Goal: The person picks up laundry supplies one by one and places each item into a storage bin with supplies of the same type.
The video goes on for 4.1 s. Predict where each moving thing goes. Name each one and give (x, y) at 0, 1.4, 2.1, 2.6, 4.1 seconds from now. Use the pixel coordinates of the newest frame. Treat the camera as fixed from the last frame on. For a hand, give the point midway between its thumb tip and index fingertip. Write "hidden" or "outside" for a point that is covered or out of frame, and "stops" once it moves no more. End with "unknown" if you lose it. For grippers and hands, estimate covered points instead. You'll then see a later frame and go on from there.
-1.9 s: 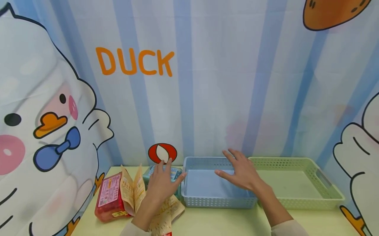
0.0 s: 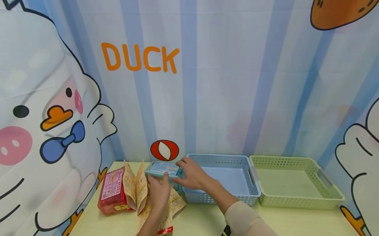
teal-lidded laundry pod box: (164, 172) (163, 172) (162, 165) (162, 161) (172, 164)
left hand: (157, 168) (160, 167) (158, 157) (158, 152) (166, 163)
right hand: (175, 168) (175, 173) (173, 165) (173, 161) (187, 154)

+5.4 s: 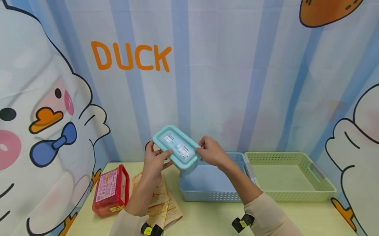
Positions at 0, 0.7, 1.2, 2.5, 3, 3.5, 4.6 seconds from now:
teal-lidded laundry pod box: (177, 149) (187, 155) (189, 149) (210, 152) (215, 160) (217, 166) (220, 169)
left hand: (165, 142) (174, 140) (176, 138) (201, 150) (205, 157) (208, 163) (211, 165)
right hand: (196, 147) (199, 151) (200, 143) (219, 148) (222, 156) (224, 163) (228, 168)

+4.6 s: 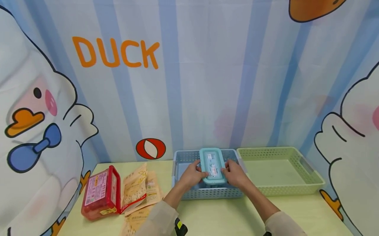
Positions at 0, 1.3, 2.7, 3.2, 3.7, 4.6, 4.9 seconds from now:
left hand: (203, 163) (203, 162) (197, 162) (181, 157) (161, 159) (128, 162) (122, 165)
right hand: (220, 165) (220, 165) (216, 161) (206, 157) (193, 157) (172, 162) (164, 162)

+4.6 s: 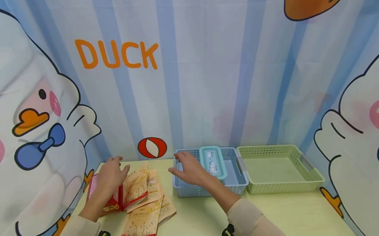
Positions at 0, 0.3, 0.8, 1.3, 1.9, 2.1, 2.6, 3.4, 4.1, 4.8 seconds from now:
red laundry pod box: (107, 193) (107, 193) (107, 193) (106, 191) (106, 191) (106, 192) (106, 190) (107, 189) (114, 185) (118, 183)
left hand: (130, 160) (124, 164) (118, 166) (118, 171) (118, 172) (118, 175) (120, 176) (111, 176) (116, 173) (118, 171)
right hand: (172, 160) (165, 160) (152, 158) (138, 165) (132, 175) (131, 176) (128, 181) (129, 184) (132, 181) (135, 178)

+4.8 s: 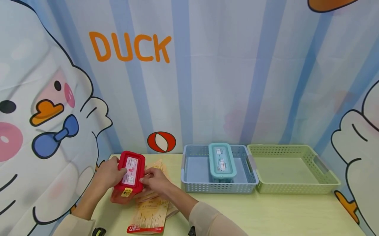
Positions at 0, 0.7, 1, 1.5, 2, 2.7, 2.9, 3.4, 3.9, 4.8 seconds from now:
red laundry pod box: (129, 176) (134, 166) (137, 163) (142, 162) (148, 158) (158, 151) (161, 151) (168, 146) (177, 144) (188, 146)
left hand: (128, 164) (131, 157) (133, 154) (137, 153) (142, 151) (152, 144) (154, 143) (161, 140) (169, 137) (179, 139)
right hand: (144, 172) (149, 163) (151, 160) (156, 157) (161, 155) (171, 149) (173, 149) (180, 145) (188, 141) (198, 142)

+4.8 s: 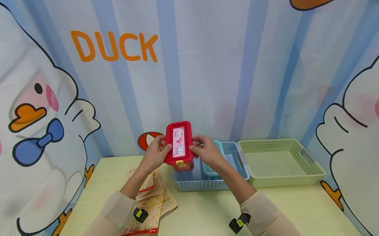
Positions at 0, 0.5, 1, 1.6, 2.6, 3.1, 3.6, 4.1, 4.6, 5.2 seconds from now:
red laundry pod box: (179, 146) (185, 148) (186, 154) (187, 158) stops
left hand: (170, 139) (177, 141) (178, 146) (179, 151) (179, 156) (179, 156) (179, 156) (179, 156) (179, 155) (167, 154)
right hand: (190, 141) (195, 145) (197, 150) (197, 154) (192, 163) (193, 163) (193, 164) (192, 165) (192, 161) (188, 159)

